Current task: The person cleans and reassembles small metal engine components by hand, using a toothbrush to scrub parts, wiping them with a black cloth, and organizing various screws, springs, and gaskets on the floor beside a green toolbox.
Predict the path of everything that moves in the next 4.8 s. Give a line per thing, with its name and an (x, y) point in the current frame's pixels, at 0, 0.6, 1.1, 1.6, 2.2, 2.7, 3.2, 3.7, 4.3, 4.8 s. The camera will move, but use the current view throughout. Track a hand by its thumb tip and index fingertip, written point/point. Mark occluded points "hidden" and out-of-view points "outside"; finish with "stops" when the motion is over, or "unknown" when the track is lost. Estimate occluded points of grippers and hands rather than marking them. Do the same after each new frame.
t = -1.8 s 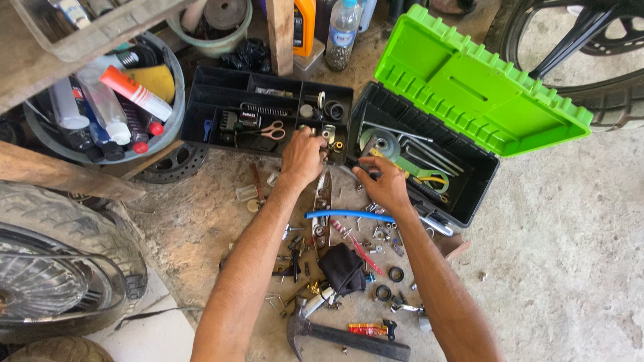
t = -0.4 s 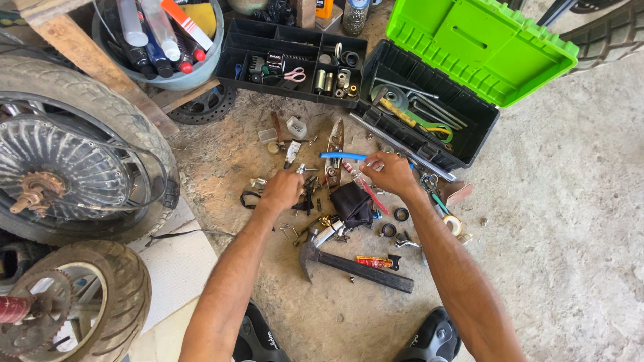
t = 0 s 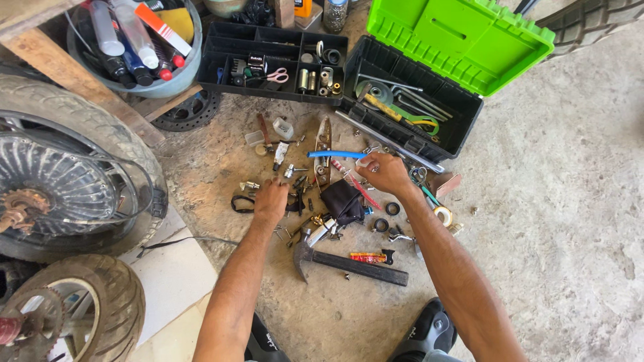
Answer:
steel twist drill bit: hidden (300, 142) (300, 121) (374, 81) (381, 74) (366, 62) (334, 43) (355, 61) stops
red and white toothbrush: (357, 185) (350, 180) (372, 156) (449, 93) (454, 73) (384, 94) (437, 77) (405, 88) (392, 97) (414, 75)
left hand: (282, 195)/(283, 190) (302, 148)/(300, 146) (303, 101)/(303, 102) (371, 94)/(378, 87) (371, 95)/(374, 85) (354, 85)/(350, 80) (326, 70)/(338, 75) (343, 78)/(355, 87) (351, 78)/(351, 78) (348, 78)/(357, 83)
right hand: (358, 169)/(363, 162) (361, 191)/(361, 188) (371, 161)/(380, 160) (417, 92)/(419, 99) (450, 64)/(419, 65) (383, 99)/(375, 94) (435, 75)/(420, 81) (404, 88)/(392, 93) (394, 97)/(379, 105) (415, 75)/(408, 85)

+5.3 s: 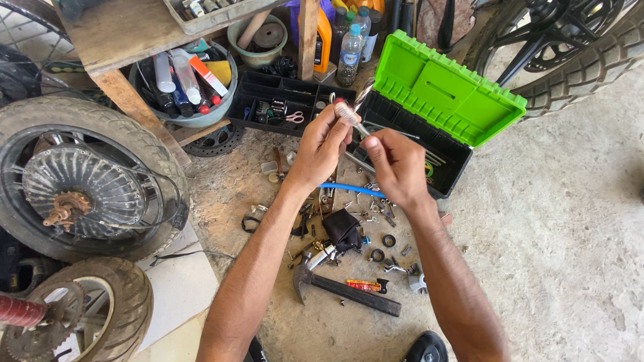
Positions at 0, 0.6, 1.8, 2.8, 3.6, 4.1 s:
steel twist drill bit: (354, 107) (358, 104) (359, 111) (344, 105) (367, 100) (358, 107)
red and white toothbrush: (369, 139) (416, 118) (397, 136) (418, 126) (415, 120) (398, 122)
left hand: (347, 117)/(359, 121) (350, 121)/(353, 117) (350, 120)/(352, 114) (333, 104)/(338, 90) (354, 120)/(356, 113) (349, 120)/(365, 115)
right hand: (369, 138)/(367, 145) (418, 117)/(403, 126) (397, 131)/(393, 147) (390, 132)/(383, 126) (422, 121)/(395, 117) (399, 121)/(386, 130)

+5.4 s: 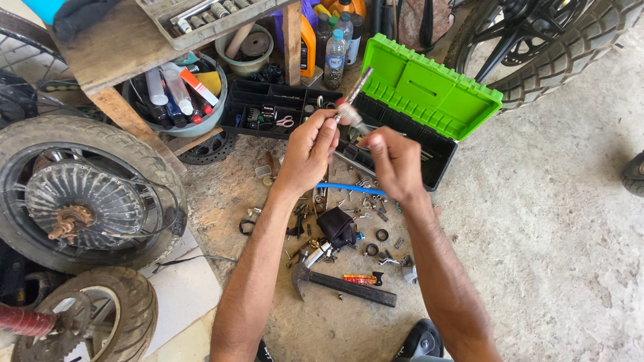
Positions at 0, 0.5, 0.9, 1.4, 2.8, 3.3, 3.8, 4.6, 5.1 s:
steel twist drill bit: (349, 99) (347, 111) (322, 106) (299, 130) (313, 130) (344, 144) (337, 149) (346, 158) (340, 147)
red and white toothbrush: (371, 139) (396, 116) (372, 158) (362, 208) (360, 218) stops
black cloth: (337, 227) (337, 227) (337, 227) (337, 227) (356, 143) (356, 145) (390, 123) (364, 159) (357, 154)
left hand: (333, 121)/(348, 122) (332, 125)/(346, 130) (317, 126)/(317, 121) (297, 133)/(295, 129) (326, 143)/(318, 139) (332, 142)/(347, 149) (335, 155)/(331, 149) (346, 162)/(346, 151) (343, 135)/(341, 137)
right hand: (374, 135)/(365, 147) (402, 113)/(388, 130) (373, 163)/(374, 161) (355, 212)/(364, 196) (389, 136)/(383, 125) (360, 142)/(357, 128) (380, 138)/(403, 96) (346, 174)/(347, 152) (336, 164)/(354, 133)

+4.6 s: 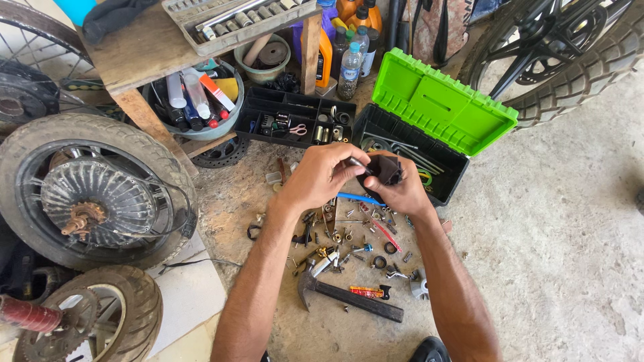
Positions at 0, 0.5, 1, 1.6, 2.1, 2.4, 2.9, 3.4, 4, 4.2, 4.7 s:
steel twist drill bit: (364, 168) (359, 157) (341, 143) (331, 136) (332, 143) (342, 152) (333, 143) (317, 140) (325, 153) (342, 163) (379, 167)
black cloth: (382, 170) (376, 165) (398, 149) (350, 173) (386, 152) (360, 147) (346, 173) (363, 187) (357, 237) (366, 239) (366, 239)
left hand: (363, 172)/(364, 161) (363, 145)/(359, 147) (330, 128)/(333, 126) (318, 121)/(323, 124) (321, 124)/(323, 126) (335, 129)/(333, 137) (326, 127)/(320, 145) (293, 115)/(290, 128) (312, 133)/(309, 143) (329, 143)/(324, 153) (354, 168)/(350, 169)
right hand: (362, 184)/(363, 162) (352, 173)/(372, 143) (397, 139)/(402, 118) (343, 179)/(337, 153) (424, 135)/(385, 129) (363, 156)/(365, 123) (350, 186)/(343, 152) (367, 203)/(360, 172) (347, 240)/(360, 215) (372, 186)/(364, 184) (399, 175)/(392, 176)

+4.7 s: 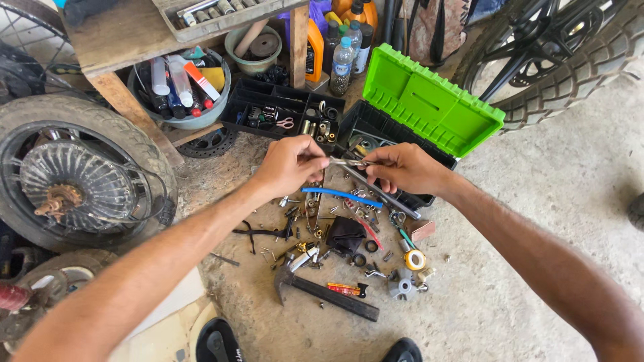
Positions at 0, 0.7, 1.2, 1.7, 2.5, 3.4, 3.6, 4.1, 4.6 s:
steel twist drill bit: (347, 162) (341, 170) (288, 132) (287, 114) (290, 121) (280, 108) stops
left hand: (323, 162)/(320, 163) (320, 176)/(313, 168) (271, 134)/(270, 127) (272, 114)/(271, 109) (275, 122)/(275, 120) (276, 94)/(273, 94) (284, 100)/(280, 97) (317, 144)/(314, 137) (345, 185)/(342, 176)
right hand: (368, 171)/(361, 172) (362, 178)/(364, 169) (310, 146)/(311, 137) (301, 125)/(305, 119) (305, 124)/(305, 120) (320, 116)/(320, 111) (323, 120)/(325, 115) (348, 159)/(349, 150) (385, 198)/(386, 187)

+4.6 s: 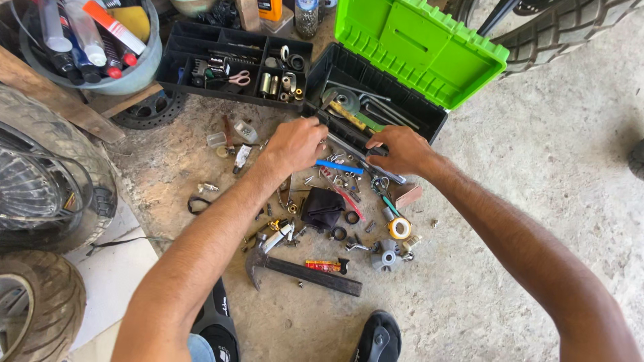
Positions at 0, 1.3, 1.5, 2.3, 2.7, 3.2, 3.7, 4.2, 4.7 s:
black cloth: (323, 208) (324, 167) (312, 160) (207, 171) (200, 176) (196, 184) stops
small metal valve with red tip: (263, 187) (263, 187) (263, 187) (263, 187) (263, 187) (264, 187) (266, 188) (288, 129) (318, 86)
left hand: (321, 148)/(318, 138) (310, 156)/(309, 149) (301, 143)/(299, 139) (217, 169)/(200, 164) (222, 184)/(204, 163) (276, 196)/(274, 187) (259, 198)/(263, 179) (283, 144)/(284, 122) (314, 93)/(319, 69)
right hand: (370, 161)/(370, 148) (339, 187)/(334, 155) (325, 169)/(326, 144) (298, 165)/(305, 149) (306, 168)/(312, 154) (312, 169)/(315, 154) (324, 168)/(327, 153) (317, 134)/(318, 108) (344, 90)/(331, 92)

